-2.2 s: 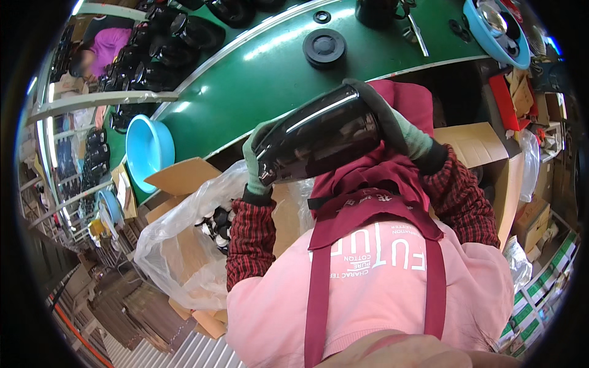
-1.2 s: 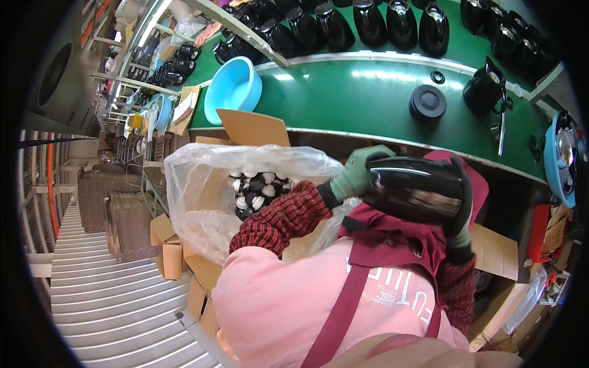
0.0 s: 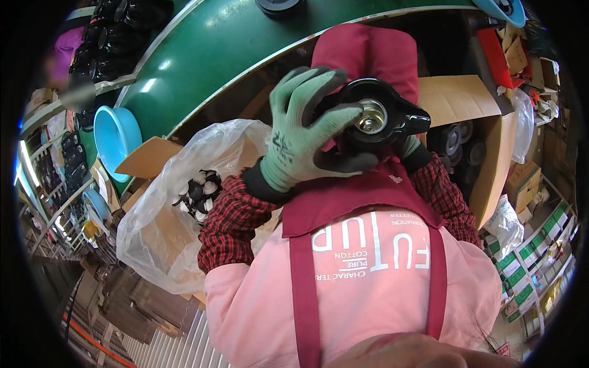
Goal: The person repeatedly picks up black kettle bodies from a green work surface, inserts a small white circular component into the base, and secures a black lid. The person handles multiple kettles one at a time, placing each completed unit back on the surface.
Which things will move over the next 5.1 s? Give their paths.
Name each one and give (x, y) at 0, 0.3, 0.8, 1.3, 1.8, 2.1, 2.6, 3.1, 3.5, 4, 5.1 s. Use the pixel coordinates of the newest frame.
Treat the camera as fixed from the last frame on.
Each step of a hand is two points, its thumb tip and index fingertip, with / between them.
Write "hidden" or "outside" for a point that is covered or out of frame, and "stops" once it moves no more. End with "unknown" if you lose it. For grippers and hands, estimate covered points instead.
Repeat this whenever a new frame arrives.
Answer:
glossy black kettle body: (375, 115) (367, 114) (360, 109) (376, 130) (378, 127) (390, 111) (377, 91) stops
metal T-handle wrench: hidden hidden hidden hidden hidden hidden outside (386, 58) (380, 67) (369, 71) (359, 65)
left hand: (363, 157)/(359, 108) (369, 151)/(352, 115) (372, 138)/(319, 59) (373, 165)/(338, 88) (383, 165)/(372, 122) (370, 163)/(365, 131) (373, 120)/(372, 70) (368, 52)/(375, 26) (369, 64)/(375, 54) (382, 36)/(371, 25) (355, 78)/(329, 68)
right hand: (369, 127)/(362, 101) (367, 138)/(362, 114) (367, 141)/(362, 119) (373, 140)/(364, 115) (380, 122)/(363, 105) (411, 98)/(407, 72) outside (402, 67)/(395, 52) (396, 84)/(394, 47) (378, 52)/(381, 16) (347, 45)/(339, 31)

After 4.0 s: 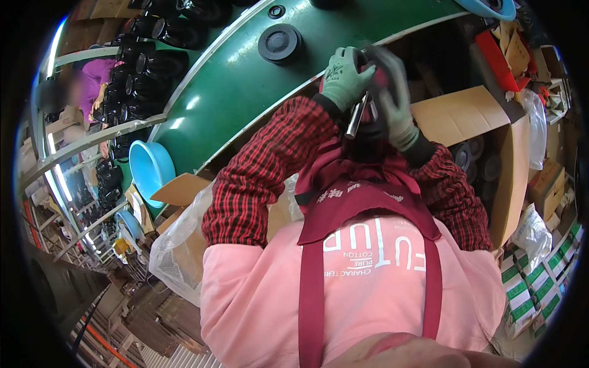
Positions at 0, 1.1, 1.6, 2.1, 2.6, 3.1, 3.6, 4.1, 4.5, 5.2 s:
glossy black kettle body: (368, 131) (368, 131) (368, 131) (368, 131) (368, 131) (364, 113) (302, 74) (271, 84) (277, 78) outside
metal T-handle wrench: (360, 110) (352, 103) (353, 107) (371, 116) (370, 114) (400, 48) outside stops
left hand: (374, 69)/(363, 59) (353, 116)/(330, 108) (350, 116)/(337, 108) (347, 118)/(365, 109) (374, 116)/(386, 116) (355, 133)/(356, 86) (275, 103)/(286, 79) (259, 95)/(300, 83) (259, 87)/(293, 78) (274, 95)/(250, 87)
right hand: (362, 93)/(360, 56) (344, 84)/(334, 71) (346, 86)/(342, 76) (383, 134)/(397, 135) (357, 135)/(363, 144) (388, 30)/(387, 40) (380, 40)/(375, 46) (323, 100)/(324, 78) (323, 95)/(323, 75) outside

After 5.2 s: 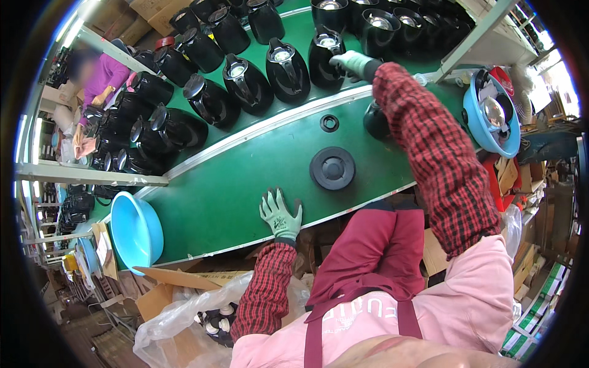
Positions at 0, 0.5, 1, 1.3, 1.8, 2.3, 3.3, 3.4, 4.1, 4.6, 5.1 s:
glossy black kettle body: (327, 58) (333, 72) stops
glossy black kettle body: (379, 33) (380, 37) (397, 207) (366, 282) (330, 296) (301, 278) (343, 293) (340, 298) (357, 297) (357, 297) (346, 299)
round black base cap: (332, 168) (332, 168) (332, 168) (332, 168) (332, 168) (326, 166) (403, 285) (399, 276) (409, 275) (402, 273) (399, 284)
left hand: (300, 203)/(278, 188) (300, 208)/(279, 191) (344, 238)/(326, 211) (336, 287)/(331, 261) (329, 305)/(327, 277) (314, 288)/(304, 273) (309, 287)/(308, 266) (306, 280)/(308, 263) (322, 295)/(321, 274) (325, 295)/(332, 272) (312, 295)/(308, 270)
right hand: (330, 59)/(338, 66) (384, 39)/(382, 23) (436, 192)/(435, 171) (408, 255)/(397, 248) (366, 295)/(352, 273) (319, 176)/(316, 136) (398, 300)/(389, 251) (398, 289)/(384, 253) (401, 269)/(380, 246) (399, 250)/(375, 247) (408, 273)/(383, 244)

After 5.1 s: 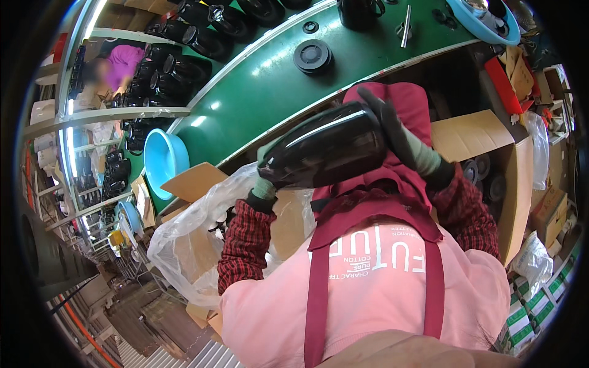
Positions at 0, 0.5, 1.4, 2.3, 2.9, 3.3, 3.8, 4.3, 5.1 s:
glossy black kettle body: (324, 147) (330, 137) (402, 164) (399, 169) (405, 169) (402, 166) (406, 162) (399, 165) (437, 129)
round black base cap: (379, 129) (382, 114) hidden hidden hidden hidden hidden hidden hidden
left hand: (301, 159)/(298, 139) (299, 152)/(300, 135) (355, 178)/(358, 132) (361, 154)/(367, 128) (363, 186)/(365, 165) (368, 183)/(369, 150) (323, 135)/(335, 142) (357, 140)/(370, 127) (392, 163)/(361, 97)
right hand: (379, 107)/(357, 96) (381, 113)/(367, 81) (400, 176)/(401, 160) (416, 186)/(422, 159) (429, 173)/(439, 149) (420, 173)/(436, 143) (413, 170)/(423, 146) (438, 164)/(433, 138) (478, 132)/(452, 117)

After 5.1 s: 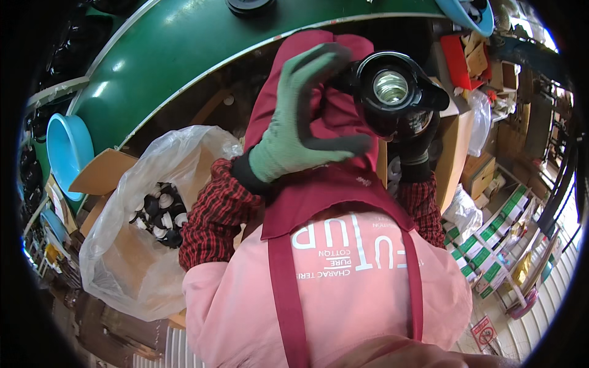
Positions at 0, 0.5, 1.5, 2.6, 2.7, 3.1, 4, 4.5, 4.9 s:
glossy black kettle body: (394, 95) (381, 135) (379, 142) (342, 96) (342, 96) (342, 96) (342, 96) (342, 96) (352, 96)
metal T-handle wrench: hidden hidden hidden (356, 48) (369, 53) (363, 63) (323, 74) (352, 67) outside
round black base cap: hidden hidden hidden (350, 74) (351, 80) (344, 83) (316, 94) (329, 89) (353, 91)
left hand: (362, 142)/(339, 55) (380, 181)/(377, 140) (368, 183)/(371, 96) (322, 50)/(329, 17) (342, 46)/(353, 22) (336, 61)/(337, 52) (312, 78)/(293, 59) (321, 61)/(341, 51) (333, 132)/(350, 90)
right hand: (438, 106)/(415, 86) (408, 114)/(379, 102) (398, 128)/(373, 110) (370, 63)/(359, 52) (372, 76)/(360, 56) (359, 90)/(360, 38) (307, 51)/(307, 42) (346, 78)/(356, 76) outside

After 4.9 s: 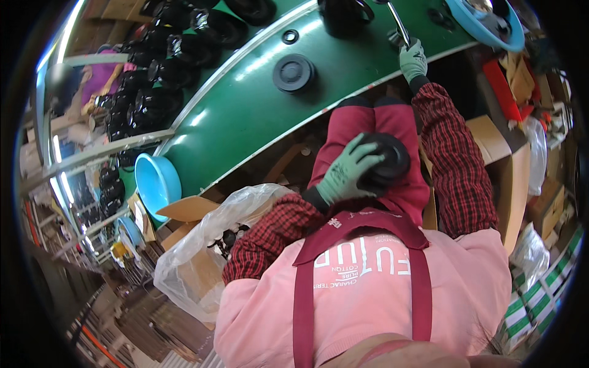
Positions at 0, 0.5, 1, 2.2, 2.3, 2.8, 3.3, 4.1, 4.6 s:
glossy black kettle body: (380, 166) (313, 147) (332, 200) (325, 195) (323, 200) (323, 195) (304, 202) (322, 188) (327, 188)
metal T-handle wrench: (398, 28) (385, 52) (385, 52) (385, 52) (385, 52) (385, 52) (385, 52) hidden hidden
black and white stopper lid: hidden hidden hidden hidden hidden (255, 228) (256, 221) (290, 197) (293, 201)
left hand: (374, 194)/(382, 157) (289, 151)/(312, 138) (314, 204)/(325, 191) (308, 191)/(319, 182) (307, 196)/(314, 189) (258, 227)/(249, 222) (247, 230)/(242, 206) (302, 213)/(283, 176) (299, 217)/(297, 179)
right hand: (401, 45)/(410, 40) (359, 164)/(354, 141) (369, 225)/(368, 196) (357, 223)/(353, 202) (360, 231)/(352, 206) (356, 205)/(350, 190) (340, 227)/(339, 208) (323, 217)/(327, 204) (322, 217)/(326, 205)

